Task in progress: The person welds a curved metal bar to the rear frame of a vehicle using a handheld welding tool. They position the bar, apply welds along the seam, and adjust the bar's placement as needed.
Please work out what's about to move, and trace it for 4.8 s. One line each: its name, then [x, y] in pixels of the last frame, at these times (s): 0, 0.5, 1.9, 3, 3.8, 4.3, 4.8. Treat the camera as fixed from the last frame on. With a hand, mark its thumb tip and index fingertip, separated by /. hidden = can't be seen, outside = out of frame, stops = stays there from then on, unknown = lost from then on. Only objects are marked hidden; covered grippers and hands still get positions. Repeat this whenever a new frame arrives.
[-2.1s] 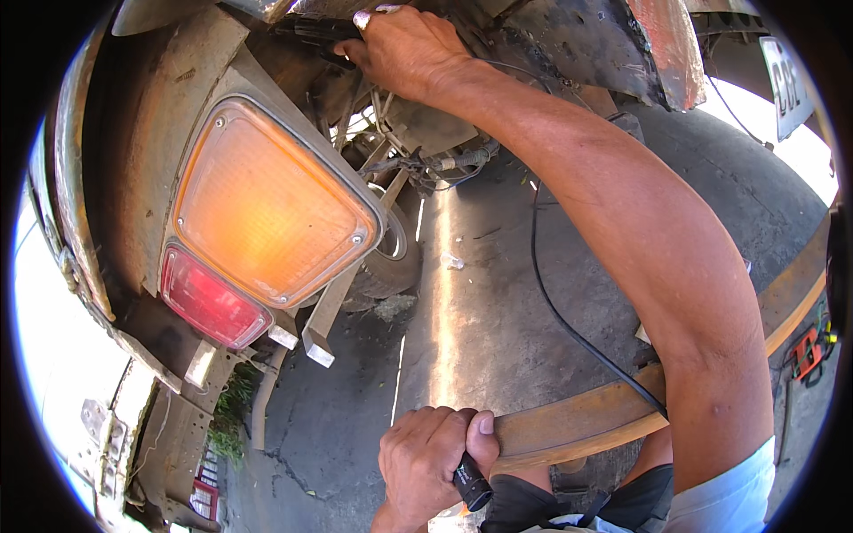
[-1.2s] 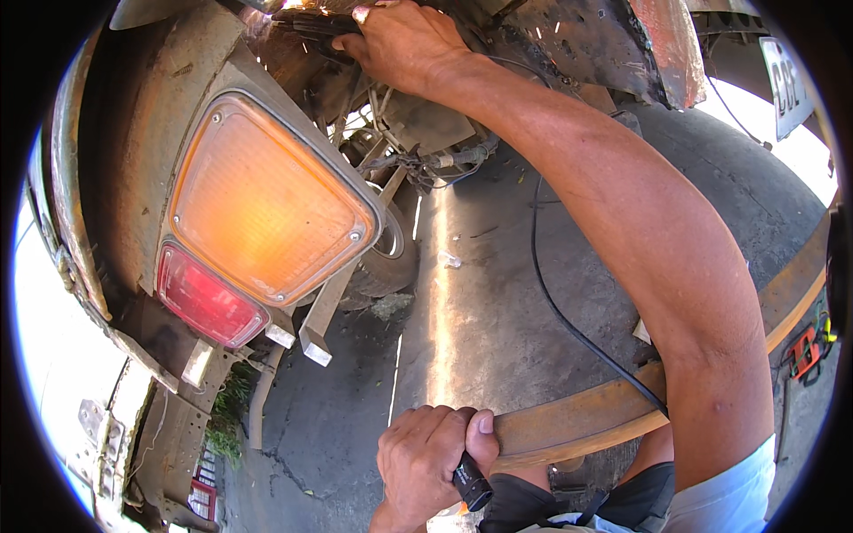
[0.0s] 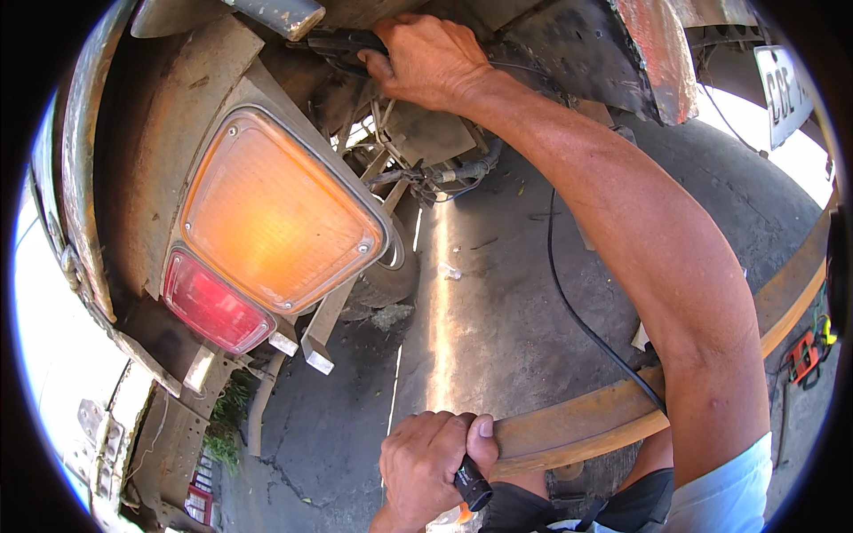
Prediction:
black welding electrode holder: [346, 44] [343, 40] [339, 37] [339, 36] [361, 65] [358, 64] [367, 60]
right hand: [367, 62]/[389, 45] [360, 58]/[381, 52] [356, 58]/[377, 51] [371, 46]/[380, 36] [384, 79]/[402, 59] [378, 79]/[394, 59] [395, 77]/[408, 49]

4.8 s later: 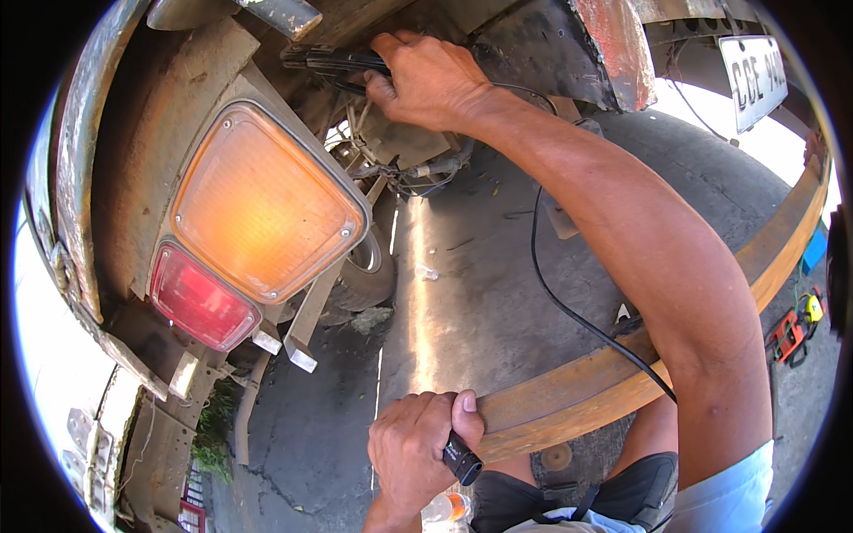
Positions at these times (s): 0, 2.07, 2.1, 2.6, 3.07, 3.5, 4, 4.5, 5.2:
black welding electrode holder: [346, 63] [329, 53] [329, 53] [329, 42] [323, 39] [320, 37] stops
right hand: [373, 78]/[385, 53] [351, 70]/[363, 46] [352, 70]/[363, 45] [347, 58]/[364, 40] [346, 57]/[359, 46] [355, 69]/[361, 57] [347, 61]/[354, 43] [353, 60]/[361, 50] [348, 44]/[356, 35]

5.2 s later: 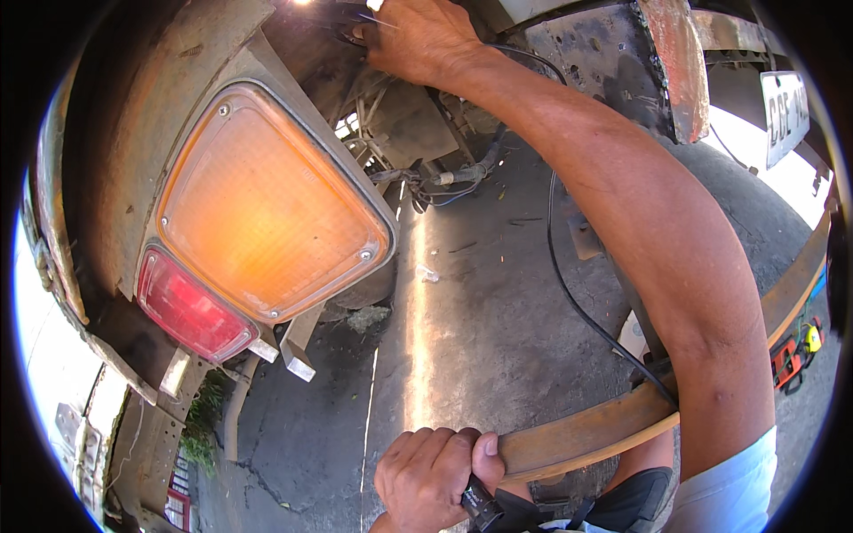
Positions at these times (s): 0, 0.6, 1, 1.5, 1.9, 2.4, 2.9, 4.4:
black welding electrode holder: [344, 15] [342, 15] [343, 41] [375, 48] [393, 28] outside outside outside
small black flashlight: [480, 500] [480, 500] [479, 496] [478, 486] [467, 484] [458, 481] [461, 486] [465, 485]
left hand: [485, 433]/[477, 446] [486, 431]/[477, 443] [485, 432]/[473, 447] [480, 426]/[470, 438] stops
right hand: [372, 30]/[380, 22] [372, 31]/[376, 24] [372, 60]/[386, 47] [401, 68]/[422, 50] [416, 66]/[440, 52] [416, 58]/[441, 17] [417, 37]/[435, 2] [411, 16]/[425, 11]

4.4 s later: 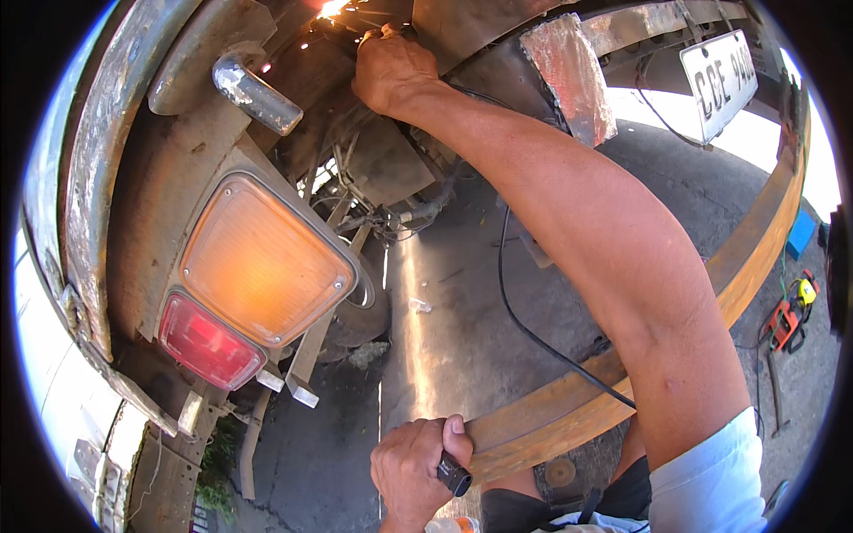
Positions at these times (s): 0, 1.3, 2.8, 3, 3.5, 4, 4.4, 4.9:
black welding electrode holder: [355, 29] [354, 106] [649, 241] [637, 238] [628, 253] [631, 244] [635, 238] [545, 220]
small black flashlight: [452, 474] [450, 463] stops
right hand: [361, 79]/[373, 71] [395, 148]/[397, 122] [692, 282]/[699, 242] [679, 280]/[688, 243] [670, 285]/[681, 254] [676, 284]/[684, 253] [680, 277]/[684, 238] [610, 274]/[623, 221]

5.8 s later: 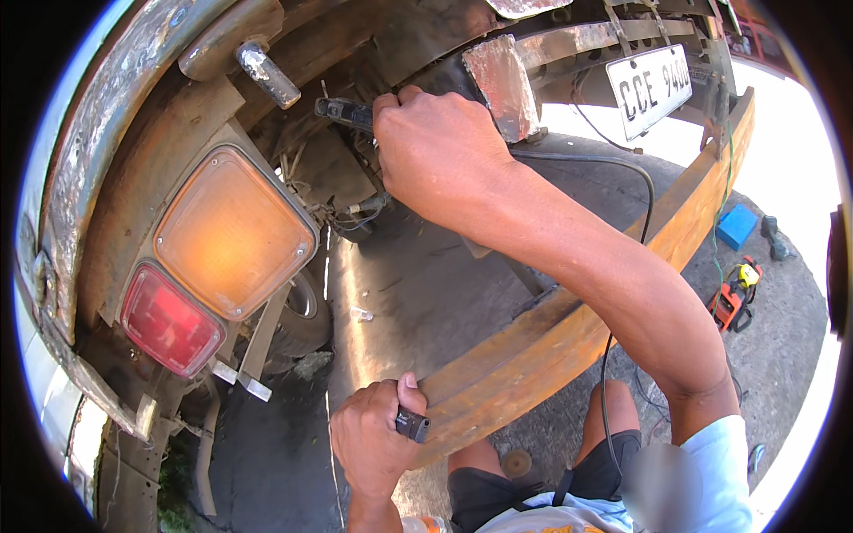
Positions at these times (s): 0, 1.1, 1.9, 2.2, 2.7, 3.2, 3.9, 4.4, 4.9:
black welding electrode holder: [356, 116] [323, 78] [334, 95] [420, 185] [789, 308] [744, 363] [655, 368] [663, 361] [662, 369]
small black flashlight: [411, 425] [407, 432] [405, 437] [387, 441] [392, 438] hidden hidden hidden hidden
left hand: [407, 378]/[398, 403] [405, 383]/[398, 403] [399, 382]/[394, 403] [387, 379]/[388, 400] [406, 374]/[399, 394] [400, 374]/[390, 382] [373, 375]/[364, 394] [375, 377]/[358, 388] [371, 381]/[357, 381]
right hand: [401, 147]/[403, 126] [357, 128]/[350, 101] [355, 144]/[348, 126] [562, 219]/[538, 178] [785, 358]/[788, 347] [742, 384]/[733, 391] [651, 394]/[662, 379] [643, 390]/[665, 383] [640, 395]/[667, 386]

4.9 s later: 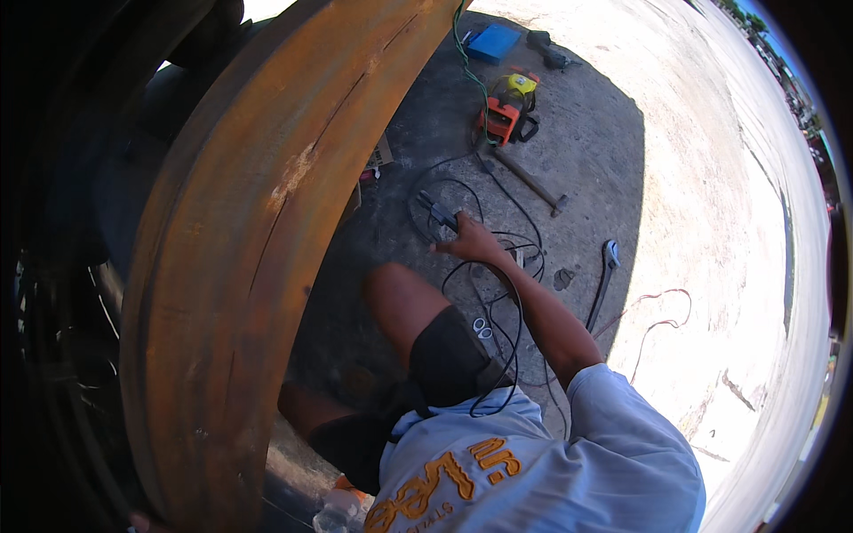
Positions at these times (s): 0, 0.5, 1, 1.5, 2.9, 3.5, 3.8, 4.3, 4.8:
black welding electrode holder: [443, 216] [410, 246] [429, 257] stops
pink and white welding rod box: [369, 175] [369, 175] [369, 175] hidden [442, 152] [462, 171] [443, 186] [454, 196] [409, 190]
left hand: [136, 502]/[135, 502] [129, 512]/[139, 518] [129, 518]/[145, 521] [110, 440]/[124, 456] [137, 510]/[148, 519] [119, 501]/[122, 513] [121, 485]/[111, 496] [119, 480]/[112, 470] [137, 469]/[167, 485]
right hand: [432, 250]/[460, 225] [408, 263]/[426, 246] [366, 203]/[366, 198] [359, 169]/[359, 168] [442, 193]/[451, 185] [493, 192]/[485, 192] [492, 237]/[474, 226] [513, 230]/[498, 226] [431, 186]/[446, 197]

